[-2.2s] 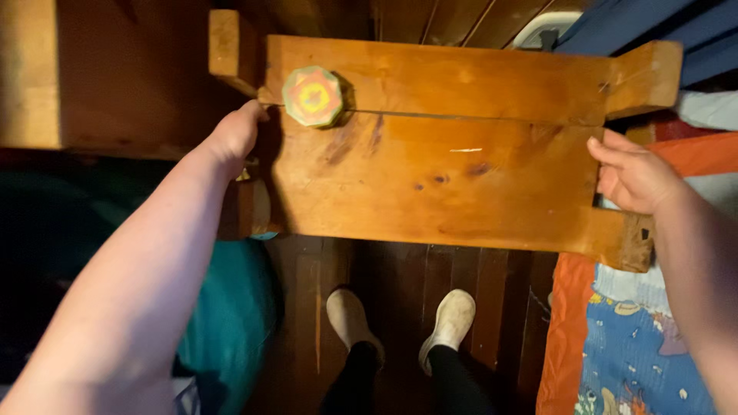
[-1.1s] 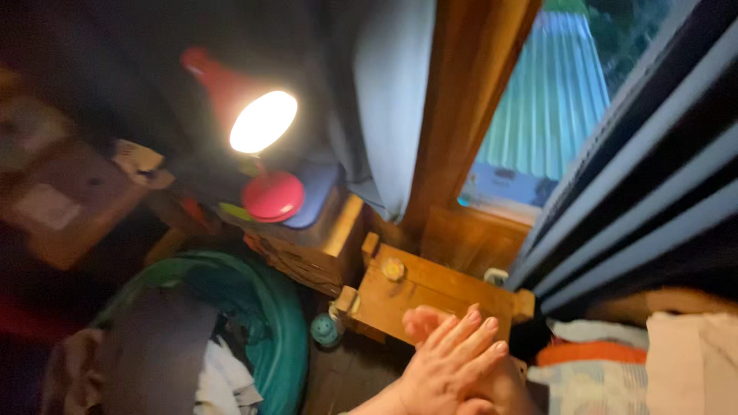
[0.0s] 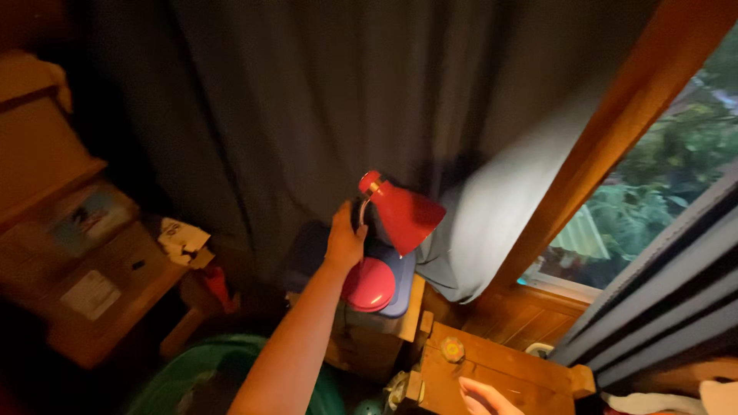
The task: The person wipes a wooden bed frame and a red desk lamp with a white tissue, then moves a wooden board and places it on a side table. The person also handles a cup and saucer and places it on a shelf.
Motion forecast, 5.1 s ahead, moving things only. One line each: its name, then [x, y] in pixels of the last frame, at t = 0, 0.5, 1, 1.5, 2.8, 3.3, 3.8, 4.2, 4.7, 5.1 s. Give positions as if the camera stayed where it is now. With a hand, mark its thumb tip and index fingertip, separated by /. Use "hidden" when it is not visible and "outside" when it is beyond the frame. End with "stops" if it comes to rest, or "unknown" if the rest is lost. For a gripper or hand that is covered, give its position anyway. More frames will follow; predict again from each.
red desk lamp: [399, 217] [399, 239] [493, 263] [678, 350] [576, 269] [527, 228] [548, 196] [573, 209] [580, 213] [612, 218]
white tissue wipe: hidden hidden hidden hidden [694, 358] [660, 281] [523, 233] [556, 207] [556, 208] [534, 220]
left hand: [362, 224]/[349, 203] [346, 242]/[339, 240] [408, 287]/[405, 291] [508, 351]/[500, 357] [467, 346]/[463, 353] [461, 272]/[455, 291] [474, 229]/[472, 254] [498, 246]/[486, 271] [499, 243]/[487, 269] [517, 246]/[509, 266]
right hand: [464, 393]/[465, 372] [476, 402]/[476, 389] [497, 409]/[493, 400] outside [624, 319]/[623, 309] [601, 249]/[593, 235] [512, 253]/[524, 219] [558, 163]/[534, 167] [531, 232]/[540, 183] [531, 209]/[537, 204]

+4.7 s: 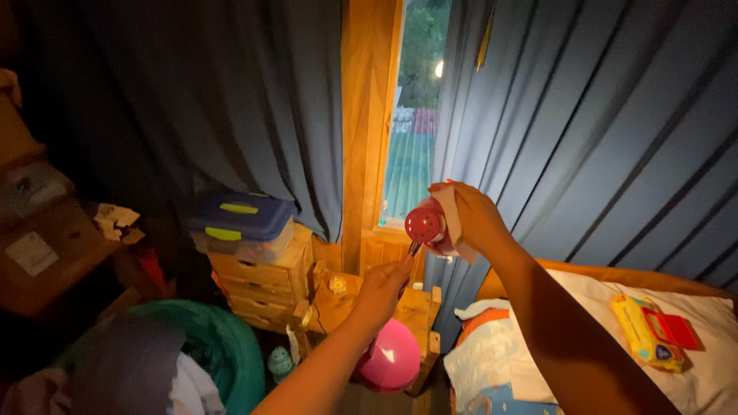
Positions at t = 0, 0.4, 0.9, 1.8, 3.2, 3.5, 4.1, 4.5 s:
red desk lamp: [432, 224] [455, 223] [418, 212] [423, 219] [384, 189] [424, 189] [382, 152] [424, 165]
white tissue wipe: [450, 217] [421, 233] [442, 192] [440, 256] [453, 264] [386, 295] [392, 327] [402, 305]
left hand: [405, 259]/[398, 287] [419, 259]/[419, 280] [387, 256]/[380, 289] [389, 266]/[391, 297] [352, 245]/[357, 271] [387, 235]/[389, 249] [346, 215]/[356, 236] [361, 216]/[370, 240]
right hand: [433, 244]/[431, 195] [416, 223]/[421, 217] [428, 197]/[424, 173] [428, 229]/[427, 220] [454, 246]/[440, 234] [374, 278]/[371, 262] [406, 318]/[394, 308] [400, 340]/[398, 329]

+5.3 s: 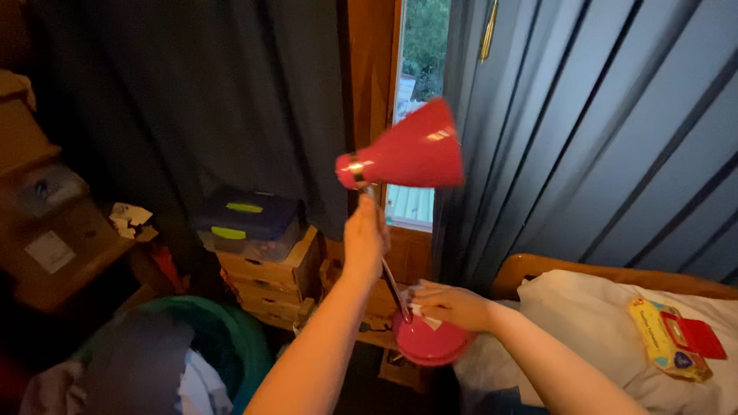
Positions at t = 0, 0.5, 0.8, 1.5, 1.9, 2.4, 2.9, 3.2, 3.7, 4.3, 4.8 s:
red desk lamp: [413, 152] [358, 142] [328, 133] [338, 141] [366, 138] [363, 151] [391, 141] [383, 144] [388, 121] [432, 117] [397, 119]
white tissue wipe: [424, 309] [433, 311] [445, 278] [437, 282] [444, 294] [418, 226] [397, 189] [417, 199] [433, 225] [401, 252] [377, 272]
left hand: [364, 196]/[378, 223] [335, 196]/[360, 222] [305, 192]/[328, 219] [317, 196]/[338, 223] [352, 194]/[375, 219] [394, 189]/[408, 203] [396, 194]/[407, 190] [404, 185]/[417, 183] [401, 161]/[422, 171] [405, 156]/[428, 173] [378, 210]/[383, 212]
right hand: [426, 313]/[413, 306] [431, 351]/[414, 322] [450, 283]/[439, 262] [418, 320]/[410, 302] [421, 305]/[421, 265] [411, 255]/[417, 218] [405, 192]/[402, 163] [416, 223]/[409, 203] [423, 241]/[421, 238] [419, 275]/[413, 259] [400, 282]/[401, 270]

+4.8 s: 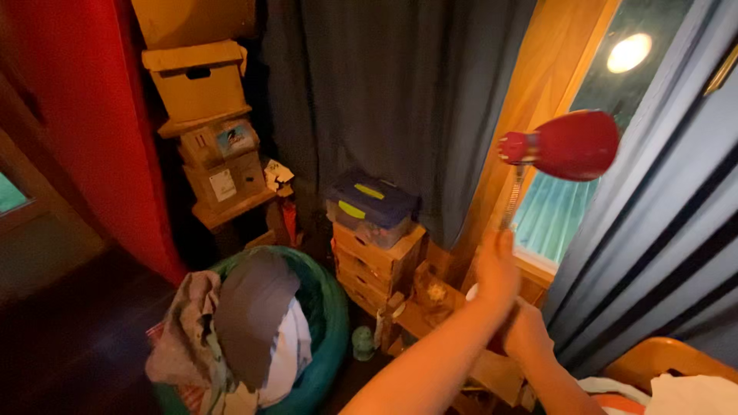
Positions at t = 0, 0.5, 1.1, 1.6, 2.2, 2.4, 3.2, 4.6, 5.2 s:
red desk lamp: [565, 146] [530, 138] [454, 129] [393, 153] [367, 194] [371, 200] [394, 145] [641, 110] [660, 209]
white tissue wipe: [474, 293] [505, 306] hidden hidden [498, 315] [530, 280] [500, 299] [464, 376] outside
left hand: [506, 234]/[507, 236] [466, 221]/[478, 238] [419, 212]/[434, 228] [399, 231]/[417, 240] [385, 252]/[407, 260] [388, 259]/[409, 265] [395, 224]/[405, 235] [540, 185]/[521, 177] [524, 256]/[511, 244]
right hand: [497, 314]/[500, 302] [521, 326]/[503, 317] [523, 317]/[511, 307] [524, 312]/[492, 296] [490, 328]/[497, 309] [520, 293]/[516, 277] [508, 297]/[503, 294] [466, 332]/[462, 332] [412, 413]/outside

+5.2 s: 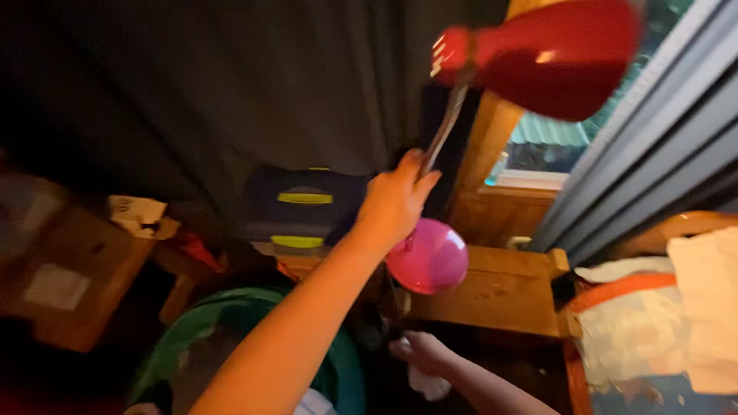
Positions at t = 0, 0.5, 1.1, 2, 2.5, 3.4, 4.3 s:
red desk lamp: [542, 60] [509, 211] [495, 239] [513, 260] [482, 254] [416, 122] [416, 122]
white tissue wipe: [427, 380] outside outside outside outside outside [532, 346]
left hand: [435, 174]/[418, 165] [435, 260]/[428, 254] [427, 278]/[424, 272] [450, 287]/[453, 280] [433, 268]/[435, 258] [386, 386]/[382, 379] [412, 311]/[412, 306]
right hand: [395, 348]/[399, 350] [442, 414]/[446, 411] outside outside [443, 395]/[439, 401] outside/[495, 410] [537, 348]/[534, 328]

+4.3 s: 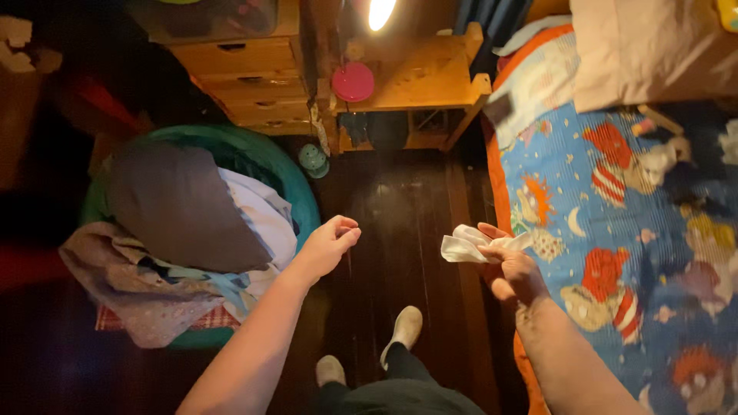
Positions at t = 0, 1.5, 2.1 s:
white tissue wipe: [479, 244] [395, 234] [296, 241]
left hand: [357, 234]/[357, 229] [362, 226]/[366, 228] [260, 248]/[258, 230]
right hand: [483, 245]/[480, 227] [438, 244]/[434, 231] [504, 206]/[492, 190]

